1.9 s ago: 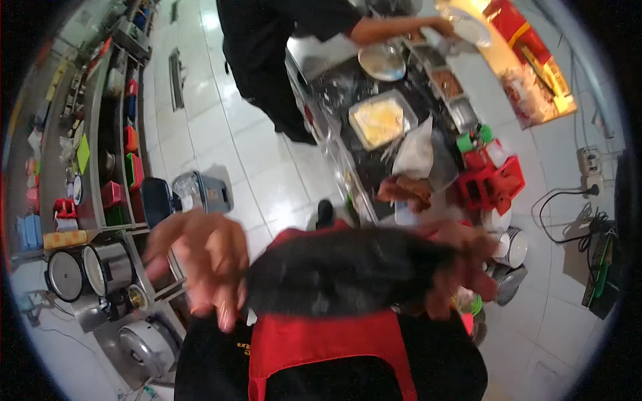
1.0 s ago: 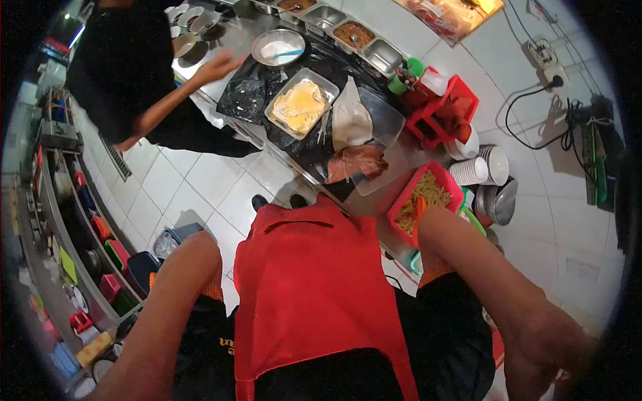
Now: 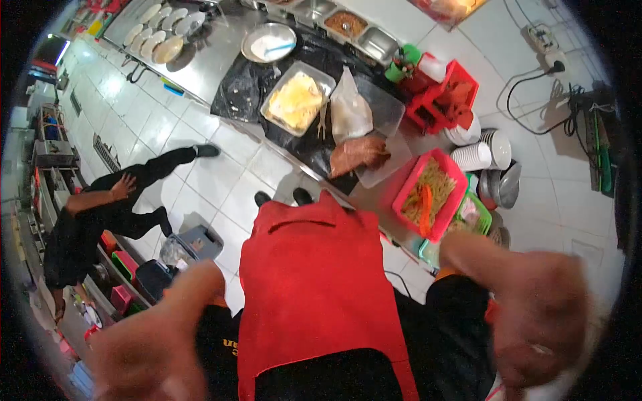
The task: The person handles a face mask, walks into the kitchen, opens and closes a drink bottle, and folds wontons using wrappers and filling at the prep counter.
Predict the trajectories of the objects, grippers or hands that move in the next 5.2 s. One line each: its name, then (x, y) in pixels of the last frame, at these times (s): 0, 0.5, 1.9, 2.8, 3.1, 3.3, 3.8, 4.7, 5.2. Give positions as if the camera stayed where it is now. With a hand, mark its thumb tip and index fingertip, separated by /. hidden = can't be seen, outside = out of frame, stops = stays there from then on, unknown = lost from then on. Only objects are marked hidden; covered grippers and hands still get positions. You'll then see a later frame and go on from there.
white paper cup: (480, 155) (480, 155) (482, 154) (497, 147) (358, 149) (264, 162) (154, 160) (107, 109) (108, 46)
left hand: outside/(108, 391) outside (248, 220)/(243, 216) (278, 186)/(278, 182) (303, 180)/(300, 155) (276, 171)/(254, 143) (169, 158)/(143, 154) (115, 108)/(105, 108) (112, 48)/(108, 41)
right hand: (521, 393)/(522, 387) (363, 389)/(362, 372) (463, 141)/(474, 140) (485, 143)/(507, 148) (348, 162)/(359, 128) (261, 177)/(254, 133) (159, 173)/(144, 153) (123, 87)/(127, 85) (122, 21)/(124, 20)

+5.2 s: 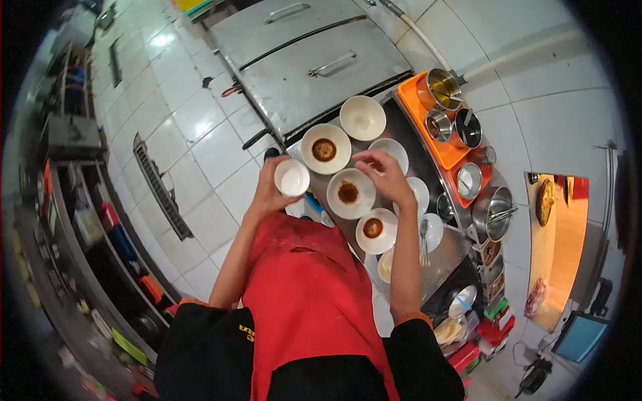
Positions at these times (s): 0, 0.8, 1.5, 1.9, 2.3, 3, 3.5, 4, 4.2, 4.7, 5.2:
white paper cup: (292, 178) (337, 5) outside outside outside outside (320, 10) (311, 92) (324, 172) (374, 292) (409, 289)
metal tap handle: (368, 1) (368, 1) (378, 12) (368, 3) (369, 0) (368, 1) (372, 1) (372, 1) (372, 1) hidden hidden
left hand: (303, 191)/(288, 156) (337, 4)/outside outside outside outside outside (323, 12)/outside (318, 115)/(330, 80) (323, 203)/(349, 172) (367, 311)/(394, 308) (406, 304)/(427, 300)
right hand: (358, 164)/(357, 156) outside/(368, 6) (370, 9)/(379, 11) outside/(365, 4) outside/(365, 4) outside/(369, 6) (285, 118)/(288, 113) (291, 259)/(294, 258) (278, 304)/(283, 305) (277, 321)/(278, 320) (331, 338)/(329, 336)

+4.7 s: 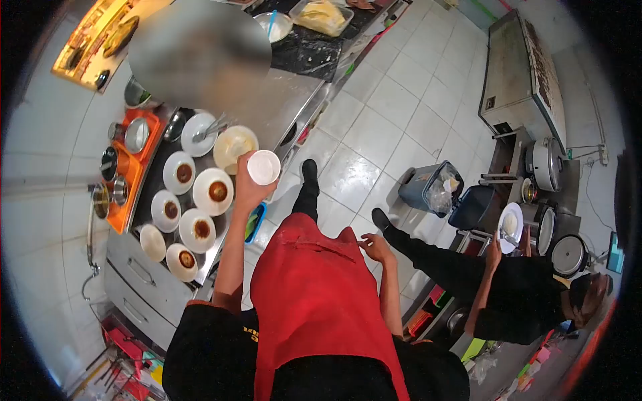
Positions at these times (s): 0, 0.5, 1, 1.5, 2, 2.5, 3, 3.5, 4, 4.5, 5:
white paper cup: (264, 167) (269, 112) (268, 104) (286, 81) (297, 73) (297, 64) stops
left hand: (275, 176)/(254, 149) (279, 106)/(262, 85) (277, 94)/(259, 76) (292, 70)/(274, 52) (308, 53)/(288, 40) (315, 41)/(292, 31) (332, 15)/(326, 13) (331, 11)/(322, 15) (320, 25)/(315, 31) (322, 28)/(320, 34) (333, 31)/(335, 37)
right hand: (358, 240)/(362, 235) (363, 169)/(366, 168) (357, 137)/(359, 138) (355, 106)/(356, 106) (359, 27)/(356, 28) outside outside outside outside outside (346, 14)/(335, 4)

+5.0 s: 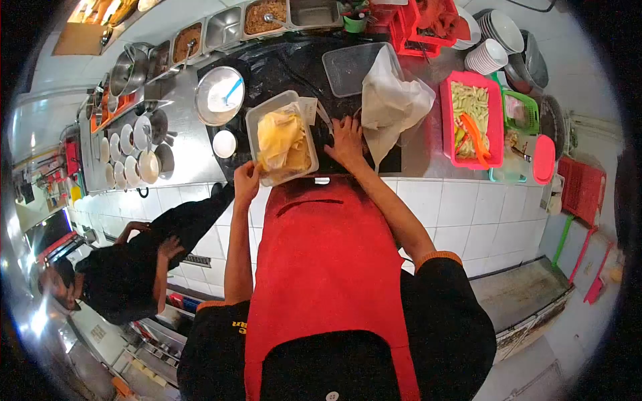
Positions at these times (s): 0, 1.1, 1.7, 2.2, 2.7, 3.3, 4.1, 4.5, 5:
clear plastic wrapper container: (282, 138) (320, 100) (318, 98) (318, 98) (318, 98) (318, 98) (318, 98) (303, 99) (296, 102)
black-handled scissors: (332, 126) (406, 137) (378, 57) (351, 6) stops
left hand: (260, 161)/(262, 165) (295, 120)/(293, 116) (282, 171)/(275, 159) (240, 168)/(226, 166) (234, 168)/(212, 165) (225, 172)/(208, 165) (217, 176)/(205, 165) (199, 175)/(198, 168) (247, 137)/(249, 129)
right hand: (328, 143)/(337, 119) (400, 134)/(400, 116) outside (288, 142)/(285, 136) (246, 123)/(249, 123) (194, 136)/(200, 131) (185, 94)/(195, 83) (313, 64)/(312, 61) (406, 119)/(409, 120)

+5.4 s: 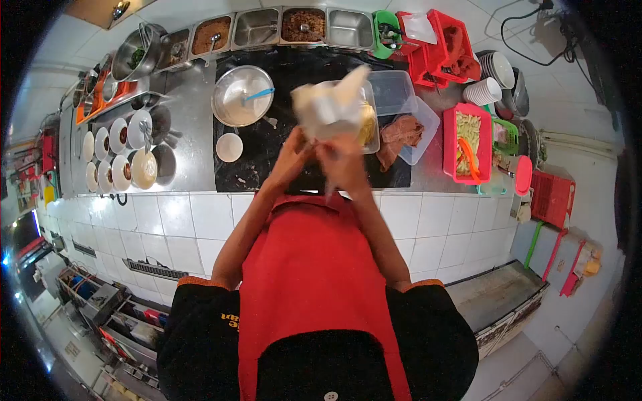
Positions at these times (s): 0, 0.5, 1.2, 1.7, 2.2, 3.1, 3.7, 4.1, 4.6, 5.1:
white paper sheet: (329, 108) (289, 150) (289, 130) (308, 162) (315, 129) (309, 133) (311, 132) (311, 139) (310, 151) (309, 150)
stack of yellow wonton wrappers: (365, 122) (365, 122) (365, 122) (365, 122) (365, 122) (355, 128) (351, 144) (363, 130) (298, 126) (301, 147)
left hand: (315, 134)/(317, 129) (274, 141)/(263, 132) (292, 163)/(296, 156) (299, 165)/(306, 156) (311, 146)/(327, 113) (319, 154)/(324, 118) (321, 163)/(330, 120) (324, 164)/(322, 134) (316, 179)/(320, 162) (296, 191)/(298, 179)
right hand: (321, 145)/(321, 139) (373, 121)/(377, 120) (379, 132)/(382, 134) (394, 136)/(398, 135) (363, 131)/(365, 103) (355, 144)/(364, 113) (359, 154)/(363, 132) (371, 143)/(377, 128) (305, 128)/(306, 121) (326, 149)/(338, 135)

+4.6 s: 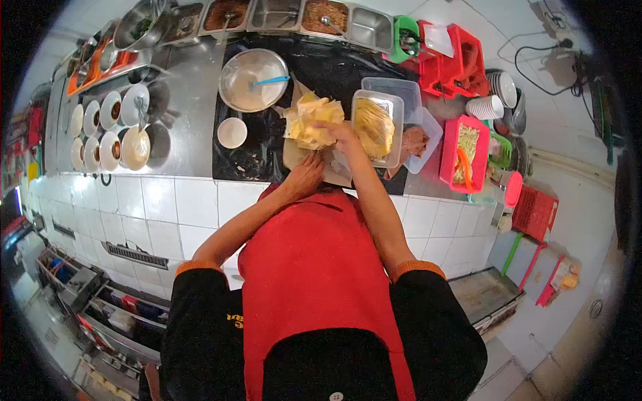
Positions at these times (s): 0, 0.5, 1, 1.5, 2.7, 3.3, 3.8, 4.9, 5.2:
stack of yellow wonton wrappers: (313, 119) (323, 145) stops
stack of yellow wonton wrappers: (374, 125) (374, 125) (369, 124) (369, 128) (368, 132) (320, 135) (338, 147) stops
stack of yellow wonton wrappers: hidden hidden hidden hidden hidden (372, 126) (373, 129) (375, 120) (317, 125)
left hand: (319, 174)/(324, 157) (298, 185)/(300, 172) (299, 184)/(300, 171) (301, 182)/(301, 171) (299, 182)/(300, 172) (304, 140)/(305, 130) (305, 155)/(304, 132) (295, 166)/(297, 153) (314, 153)/(319, 139)
right hand: (314, 122)/(314, 114) (335, 145)/(347, 132) (369, 133)/(382, 98) (371, 127)/(381, 104) (363, 153)/(373, 125) (324, 153)/(329, 124) (371, 154)/(380, 144) (375, 133)/(380, 115) (317, 140)/(322, 120)

